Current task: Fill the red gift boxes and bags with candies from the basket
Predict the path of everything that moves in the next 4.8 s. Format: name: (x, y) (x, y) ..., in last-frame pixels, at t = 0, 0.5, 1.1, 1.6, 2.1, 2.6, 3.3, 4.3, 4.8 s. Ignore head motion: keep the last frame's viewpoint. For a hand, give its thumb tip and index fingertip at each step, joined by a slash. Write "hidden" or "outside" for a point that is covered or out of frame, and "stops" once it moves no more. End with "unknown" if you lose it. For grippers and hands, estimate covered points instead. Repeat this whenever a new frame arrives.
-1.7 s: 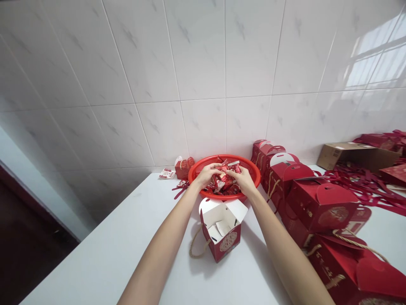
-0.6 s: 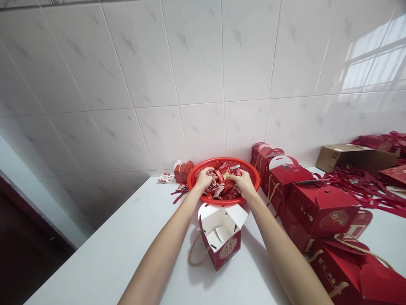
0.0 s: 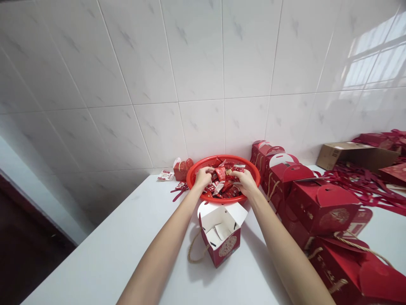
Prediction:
handful of wrapped candies: hidden hidden hidden hidden hidden (235, 173) (236, 177) (215, 224) (219, 237)
left hand: (212, 177)/(216, 170) (223, 194)/(219, 190) (209, 176)/(211, 170) unknown
right hand: (227, 171)/(230, 170) (229, 169)/(231, 169) (232, 171)/(236, 169) (230, 170)/(234, 169) (230, 170)/(234, 168) (231, 169)/(234, 168) (228, 170)/(231, 169) (214, 196)/(209, 191) (221, 170)/(219, 170)

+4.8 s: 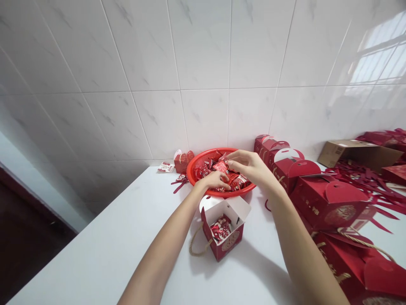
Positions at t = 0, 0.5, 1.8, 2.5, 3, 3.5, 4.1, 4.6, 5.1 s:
red gift box with gold rope handles: (223, 231) (223, 231) (221, 233) (213, 235) (218, 236) (219, 239) (217, 238) (215, 244) (223, 258)
left hand: (229, 190)/(229, 184) (228, 178)/(228, 183) (206, 234)/(213, 227) (206, 231)/(202, 195) (209, 231)/(214, 229) (215, 239)/(211, 229) (212, 241)/(208, 209) (210, 241)/(210, 221) (201, 265)/(220, 231)
right hand: (227, 163)/(224, 162) (234, 163)/(232, 163) (232, 214)/(228, 205) (216, 258)/(216, 233) (220, 232)/(227, 205) (231, 219)/(231, 204) (230, 227)/(231, 225) (242, 209)/(241, 199) (210, 241)/(221, 243)

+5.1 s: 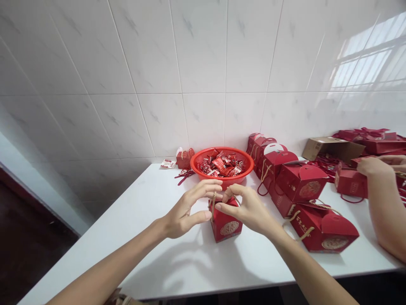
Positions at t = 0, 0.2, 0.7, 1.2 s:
red gift box with gold rope handles: (226, 219) (225, 222) (281, 212) (386, 155)
left hand: (213, 213)/(225, 194) (213, 217)/(225, 191) (205, 199)/(212, 185) (209, 201)/(212, 195)
right hand: (217, 205)/(225, 206) (214, 202)/(217, 206) (301, 173)/(292, 174) outside

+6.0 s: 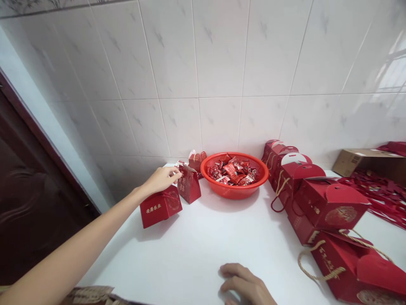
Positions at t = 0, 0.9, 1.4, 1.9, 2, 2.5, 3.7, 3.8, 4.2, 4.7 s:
red patterned paper gift bag: (189, 185) (190, 184) (191, 184) (192, 175) (197, 178) (229, 224) stops
red gift box with red cord handles: (160, 206) (165, 228) (164, 228) (162, 216) (162, 216) (162, 216) (179, 223) (181, 214) (188, 185) (188, 185)
left hand: (182, 173)/(180, 179) (185, 177)/(193, 173) (185, 171)/(192, 173) (190, 165)/(196, 168) (197, 169)/(203, 173) (220, 196)/(228, 199) (190, 218)/(200, 202) unknown
right hand: (226, 301)/(219, 295) (216, 227)/(208, 226) (179, 265)/(167, 251) (200, 211)/(193, 199) (218, 195)/(214, 181) (235, 200)/(231, 205) (242, 203)/(249, 211) (240, 204)/(247, 211) (240, 203)/(245, 211) (240, 206)/(254, 216)

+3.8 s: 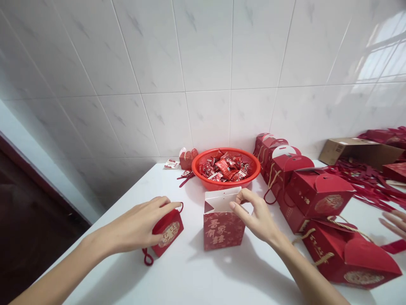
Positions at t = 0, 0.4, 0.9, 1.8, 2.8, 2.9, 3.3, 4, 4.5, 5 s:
red patterned paper gift bag: (224, 223) (223, 223) (222, 222) (225, 229) (225, 231) (225, 231) (224, 230) (234, 209) (235, 207) (225, 214)
red gift box with red cord handles: (168, 220) (174, 187) stops
red and orange candy packet: hidden hidden hidden hidden (220, 154) (219, 154) (219, 155) (241, 181) (232, 194) (222, 208)
right hand: (232, 202)/(240, 209) (232, 201)/(238, 209) (233, 205)/(246, 213) (231, 207)/(237, 215) (232, 206)/(237, 213) (232, 205)/(237, 214) (231, 207)/(234, 207) (239, 192)/(242, 183) (239, 193)/(242, 185) (232, 204)/(233, 191)

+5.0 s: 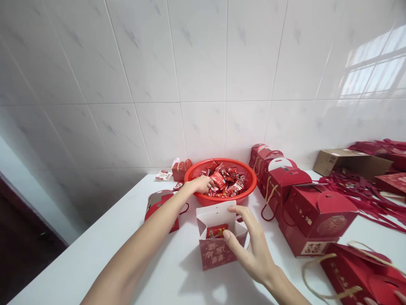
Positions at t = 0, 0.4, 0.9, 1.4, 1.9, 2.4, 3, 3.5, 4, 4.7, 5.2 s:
left hand: (205, 192)/(215, 190) (207, 178)/(208, 182) (204, 175)/(207, 173) (217, 202)/(220, 199) (223, 201)/(223, 199) (218, 184)/(221, 179) (216, 183)/(220, 172) (216, 195)/(220, 196) unknown

